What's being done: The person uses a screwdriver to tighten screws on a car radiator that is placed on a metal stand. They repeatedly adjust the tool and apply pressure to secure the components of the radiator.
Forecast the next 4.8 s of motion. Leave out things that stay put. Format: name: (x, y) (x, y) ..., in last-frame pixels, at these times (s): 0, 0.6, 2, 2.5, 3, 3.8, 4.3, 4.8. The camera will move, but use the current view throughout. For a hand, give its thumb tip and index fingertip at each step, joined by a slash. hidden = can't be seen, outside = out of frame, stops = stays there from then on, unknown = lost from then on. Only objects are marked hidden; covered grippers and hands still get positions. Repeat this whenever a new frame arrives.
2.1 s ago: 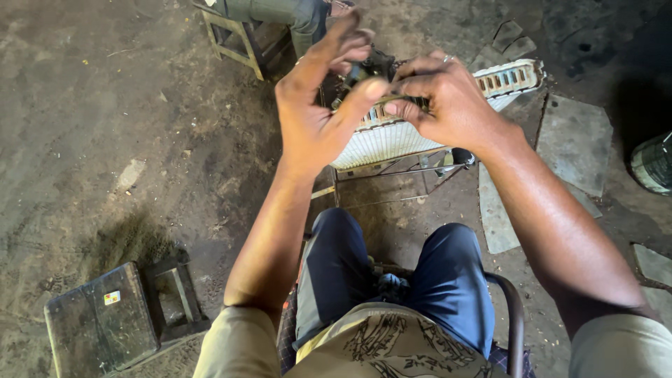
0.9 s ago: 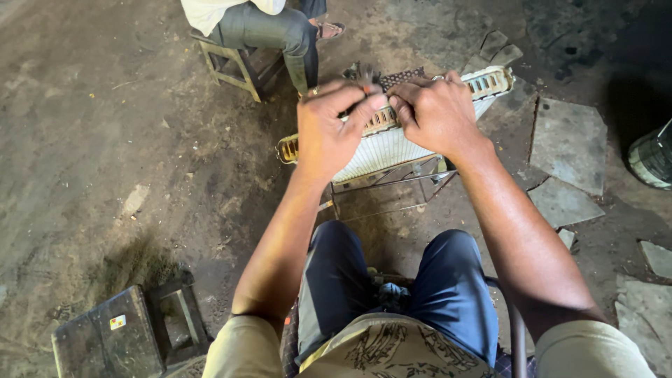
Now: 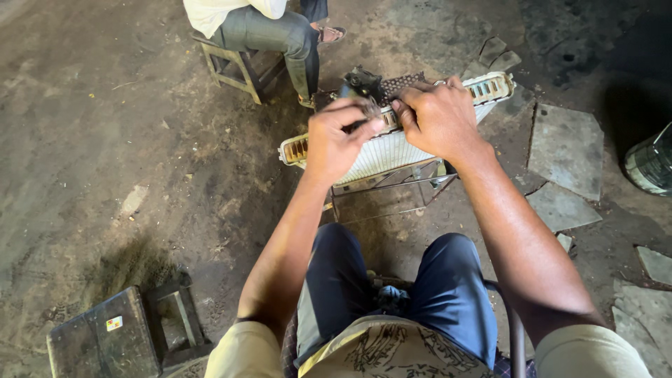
long thin screwdriver-like tool with dark and red handle: (373, 110) (374, 106) (377, 108) (371, 100) (368, 95) (365, 85) (372, 110) (374, 114)
left hand: (380, 125)/(374, 111) (383, 122)/(372, 105) (369, 113)/(369, 97) (379, 108)/(369, 96) (377, 102)/(364, 94) (371, 90)/(356, 82) (380, 130)/(367, 118) (377, 132)/(364, 116)
right hand: (397, 107)/(401, 104) (403, 99)/(412, 101) (402, 97)/(408, 96) (398, 101)/(407, 101) (399, 103)/(402, 98) (396, 105)/(399, 101) (396, 108)/(404, 107) (371, 127)/(377, 106)

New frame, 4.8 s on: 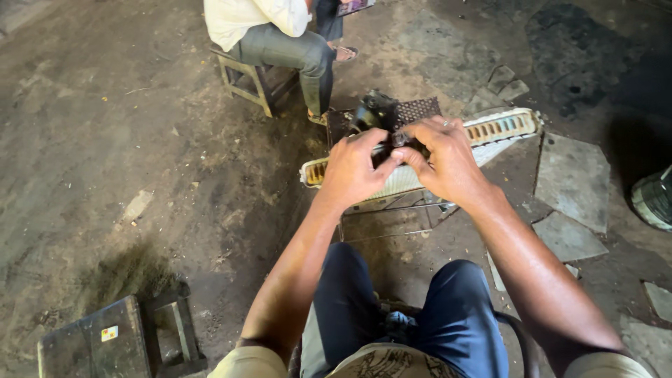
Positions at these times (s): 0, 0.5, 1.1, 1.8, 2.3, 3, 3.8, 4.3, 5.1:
long thin screwdriver-like tool with dark and red handle: (399, 140) (406, 120) (404, 127) (405, 130) (393, 152) (395, 149) (392, 151) (398, 127) (397, 122)
left hand: (400, 157)/(387, 141) (403, 160)/(392, 147) (404, 167)/(391, 136) stops
right hand: (395, 152)/(402, 133) (398, 123)/(396, 104) (399, 135)/(396, 112) (396, 138)/(395, 117) (393, 160)/(390, 143) (392, 156)/(390, 139) (393, 161)/(392, 146) (390, 136)/(392, 115) (391, 129)/(390, 107)

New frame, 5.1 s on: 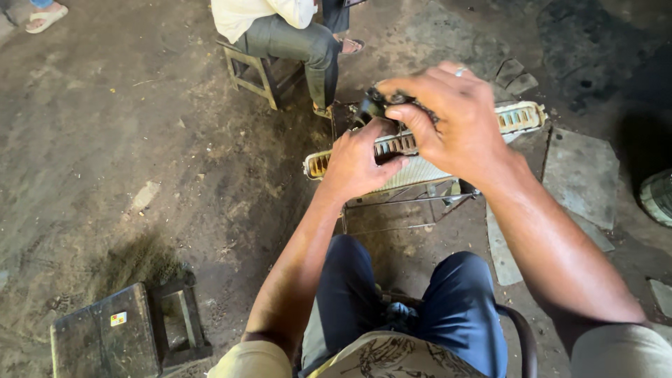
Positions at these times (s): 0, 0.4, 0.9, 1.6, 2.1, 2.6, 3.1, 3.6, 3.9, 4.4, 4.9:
long thin screwdriver-like tool with dark and red handle: (399, 109) (399, 138) (410, 107) (400, 130) (403, 109) (394, 139) (410, 90) (397, 133) (400, 131) (426, 92) (398, 124)
right hand: (394, 116)/(392, 93) (398, 145)/(396, 131) (405, 106)/(407, 84) (393, 138)/(389, 120) (394, 105)/(397, 83) (396, 149)/(394, 134) (417, 77)/(420, 50) (393, 145)/(394, 127) (392, 141)/(392, 126) (442, 75)/(448, 48) (394, 132)/(395, 116)

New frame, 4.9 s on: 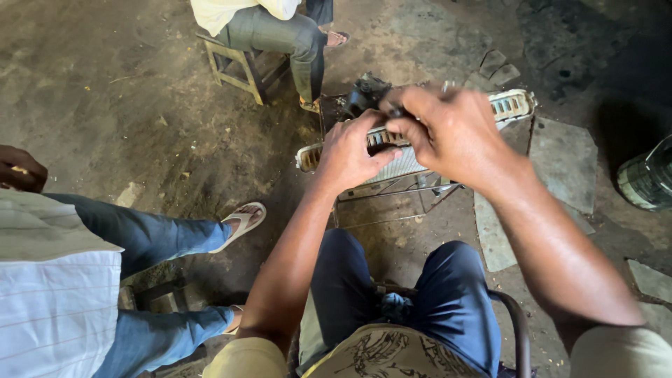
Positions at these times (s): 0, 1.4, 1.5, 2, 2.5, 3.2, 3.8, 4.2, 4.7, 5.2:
long thin screwdriver-like tool with dark and red handle: (395, 113) (397, 129) (397, 130) (394, 59) (414, 64) (422, 37) (425, 28) (421, 28) (408, 60) (406, 94)
left hand: (399, 153)/(383, 121) (390, 150)/(385, 115) (390, 150)/(385, 117) (400, 140)/(391, 132) (395, 142)/(390, 122) (392, 139)/(393, 115) (386, 139)/(395, 117) (386, 139)/(397, 114) (388, 140)/(388, 107) (387, 142)/(390, 100)
right hand: (391, 122)/(392, 105) (396, 143)/(397, 125) (394, 143)/(394, 124) (397, 78)/(418, 24) (401, 77)/(398, 81) outside/(416, 26) outside/(413, 24) (423, 7)/(417, 30) (404, 44)/(408, 49) (399, 141)/(402, 132)

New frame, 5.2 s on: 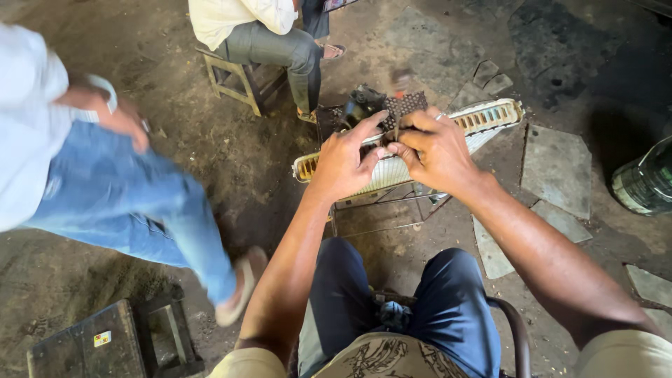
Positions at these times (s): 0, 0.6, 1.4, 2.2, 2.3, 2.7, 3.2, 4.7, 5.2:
long thin screwdriver-like tool with dark and red handle: (399, 105) (396, 102) (392, 134) (389, 93) (389, 105) (396, 139) (379, 88) (395, 140) (396, 62)
left hand: (382, 152)/(384, 110) (392, 146)/(390, 118) (395, 148)/(391, 135) (395, 97)/(385, 81) (399, 115)/(393, 100) (397, 152)/(392, 143) (385, 106)/(373, 89) (396, 151)/(390, 143) (400, 77)/(383, 57)
right hand: (393, 150)/(396, 141) (414, 109)/(419, 108) (415, 108)/(421, 108) (414, 107)/(424, 112) (415, 107)/(424, 111) (419, 112)/(420, 105) (415, 108)/(422, 110) (417, 111)/(421, 108) (417, 107)/(426, 111)

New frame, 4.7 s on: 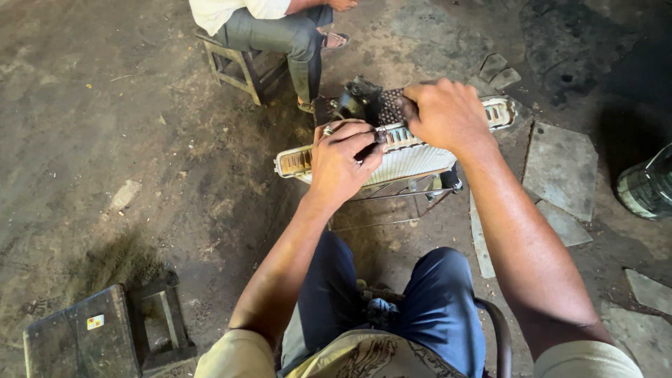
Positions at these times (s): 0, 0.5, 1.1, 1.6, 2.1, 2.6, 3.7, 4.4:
long thin screwdriver-like tool with dark and red handle: (379, 136) (363, 56) (381, 136) (363, 64) (362, 93) (379, 136) (382, 135) (379, 105)
left hand: (380, 148)/(374, 139) (369, 73)/(349, 51) (383, 148)/(376, 139) (367, 74)/(351, 53) (365, 103)/(353, 89) (383, 149)/(376, 138) (386, 147)/(378, 138) (385, 112)/(375, 98)

